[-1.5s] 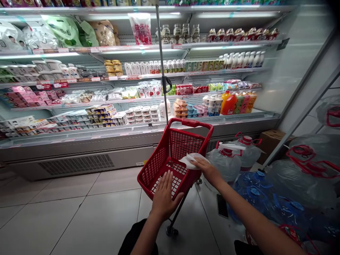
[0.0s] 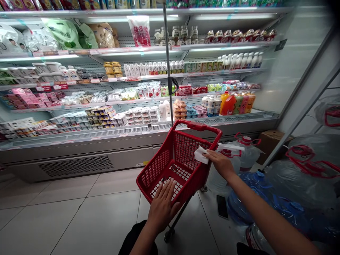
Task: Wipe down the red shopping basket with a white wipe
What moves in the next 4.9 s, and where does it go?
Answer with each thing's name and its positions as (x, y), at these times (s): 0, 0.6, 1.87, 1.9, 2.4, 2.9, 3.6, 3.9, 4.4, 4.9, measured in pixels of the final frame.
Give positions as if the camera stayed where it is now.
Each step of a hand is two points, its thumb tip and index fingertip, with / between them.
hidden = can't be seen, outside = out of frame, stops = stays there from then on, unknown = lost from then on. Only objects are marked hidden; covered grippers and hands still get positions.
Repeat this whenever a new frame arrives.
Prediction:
red wheeled shopping basket: (176, 165) (177, 165) (182, 167) stops
white wipe: (202, 154) (189, 175) (203, 162) (200, 164) (220, 154) (214, 160) (217, 158) (203, 168) (205, 166) (223, 154)
left hand: (178, 201)/(176, 183) (183, 198)/(177, 179) (184, 187)/(180, 170) (184, 187)/(180, 170) (186, 189)/(182, 171) (187, 191)/(183, 172) stops
right hand: (211, 158)/(202, 155) (200, 175)/(189, 173) (217, 167)/(207, 160) (213, 169)/(203, 163) (233, 160)/(222, 154) (214, 171)/(204, 164) (218, 167)/(208, 160) (209, 174)/(197, 169) (211, 173)/(200, 167) (226, 163)/(216, 157)

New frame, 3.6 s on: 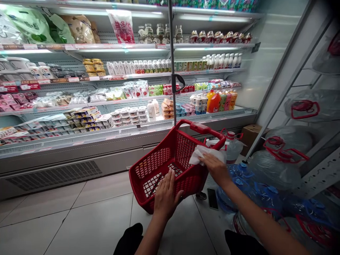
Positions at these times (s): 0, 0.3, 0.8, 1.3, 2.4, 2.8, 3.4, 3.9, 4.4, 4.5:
red wheeled shopping basket: (174, 166) (174, 167) (173, 166) (174, 167) (175, 164) (175, 160) (178, 159) (178, 160) (174, 161) (172, 161)
white wipe: (204, 155) (192, 166) (194, 164) (210, 151) (187, 168) (183, 168) (196, 160) (191, 167) (198, 154) (193, 159)
left hand: (180, 190)/(175, 172) (178, 189)/(174, 172) (180, 189)/(175, 172) (179, 188)/(175, 172) (167, 192)/(170, 173) (167, 187)/(164, 169) (171, 187)/(164, 170) (170, 189)/(163, 171) (173, 190)/(167, 174) (175, 191)/(169, 173)
right hand: (206, 163)/(197, 158) (197, 171)/(186, 167) (199, 170)/(189, 165) (213, 159)/(203, 154) (192, 174)/(182, 172) (185, 175)/(176, 171) (199, 169)/(188, 163) (195, 174)/(184, 169) (200, 162)/(190, 156) (196, 167)/(185, 162)

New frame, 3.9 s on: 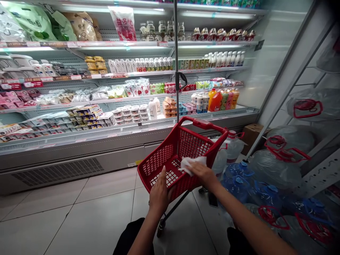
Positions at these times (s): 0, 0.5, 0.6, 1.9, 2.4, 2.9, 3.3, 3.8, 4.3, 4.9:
red wheeled shopping basket: (179, 157) (175, 158) (173, 158) (168, 161) (173, 160) (175, 158) (176, 159) (180, 158) stops
white wipe: (191, 164) (198, 152) (194, 157) (183, 173) (190, 166) (193, 180) (195, 179) (196, 190) (189, 190) (207, 180)
left hand: (171, 186)/(164, 168) (174, 186)/(168, 170) (175, 187)/(170, 170) (187, 203)/(184, 178) (176, 197)/(169, 169) (181, 195)/(175, 169) (182, 194)/(179, 171) (184, 194)/(181, 172) (174, 190)/(175, 172) (179, 192)/(174, 174)
right hand: (196, 171)/(185, 167) (201, 160)/(191, 154) (196, 165)/(186, 159) (183, 183)/(175, 178) (194, 172)/(184, 169) (199, 184)/(189, 181) (204, 186)/(192, 180) (195, 201)/(182, 192) (192, 197)/(180, 186) (215, 192)/(202, 180)

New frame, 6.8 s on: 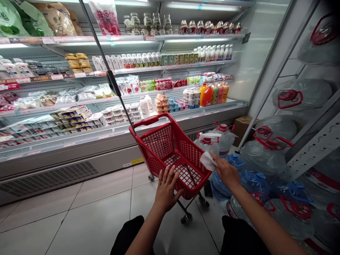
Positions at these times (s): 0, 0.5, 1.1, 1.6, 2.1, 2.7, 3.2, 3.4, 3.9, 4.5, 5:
white wipe: (208, 161) (225, 151) (196, 183) (210, 172) (201, 179) (192, 172) (207, 179) (189, 170) (198, 174) (173, 169) (187, 171)
left hand: (181, 188)/(180, 172) (181, 187)/(183, 173) (186, 187)/(185, 170) (189, 188)/(187, 171) (185, 187)/(186, 172) (184, 184)/(181, 169) (162, 173)/(163, 161) (166, 174)/(167, 161) (162, 177)/(166, 162) (162, 178)/(165, 162) (167, 179)/(168, 163)
right hand: (218, 166)/(210, 154) (231, 162)/(223, 150) (201, 200)/(189, 184) (214, 188)/(204, 173) (214, 193)/(202, 178) (195, 188)/(188, 174) (213, 196)/(203, 181) (193, 185)/(184, 171) (207, 191)/(194, 177) (179, 181)/(169, 170) (192, 185)/(183, 171)

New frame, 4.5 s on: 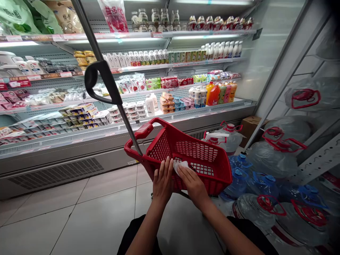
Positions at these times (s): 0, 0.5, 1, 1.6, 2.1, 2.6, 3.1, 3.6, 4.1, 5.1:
red wheeled shopping basket: (182, 158) (180, 158) (180, 156) (175, 156) (170, 155) (175, 154) (177, 154) (178, 153) (181, 154) (178, 155)
white wipe: (181, 167) (196, 170) (212, 177) (206, 179) (189, 188) (207, 176) (218, 167) (202, 185) (209, 178) (205, 182)
left hand: (170, 176)/(173, 161) (174, 178)/(176, 161) (169, 175)/(173, 160) (194, 183)/(193, 167) (179, 174)/(171, 161) (187, 177)/(177, 164) (190, 182)/(190, 166) (184, 184)/(190, 168) (180, 180)/(185, 166) (177, 184)/(179, 169)
right hand: (187, 180)/(177, 168) (200, 184)/(191, 170) (222, 191)/(210, 177) (220, 192)/(207, 178) (201, 200)/(188, 189) (215, 191)/(203, 179) (229, 180)/(216, 169) (216, 198)/(203, 192) (222, 194)/(208, 180) (215, 197)/(201, 186)

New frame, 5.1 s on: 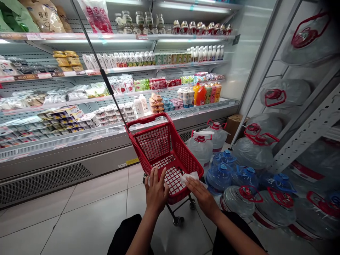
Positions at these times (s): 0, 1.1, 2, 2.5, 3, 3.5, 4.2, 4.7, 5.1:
red wheeled shopping basket: (165, 155) (156, 155) (154, 153) (154, 154) (154, 152) (154, 154) (150, 154) (141, 149) (138, 150)
white wipe: (190, 178) (193, 169) (160, 159) (169, 154) (157, 153) (147, 157) (162, 151) (155, 155) (157, 149)
left hand: (163, 183)/(166, 168) (156, 167)/(158, 157) (152, 170)/(155, 158) (131, 162)/(126, 150) (136, 166)/(133, 148) (137, 166)/(135, 149) (134, 163)/(131, 150) (148, 165)/(145, 147) (148, 160)/(148, 146)
right hand: (199, 193)/(185, 183) (196, 181)/(188, 168) (166, 170)/(156, 158) (173, 165)/(164, 153) (164, 162)/(154, 153) (152, 169)/(144, 158) (165, 160)/(158, 149) (154, 172)/(151, 158) (160, 163)/(152, 150)

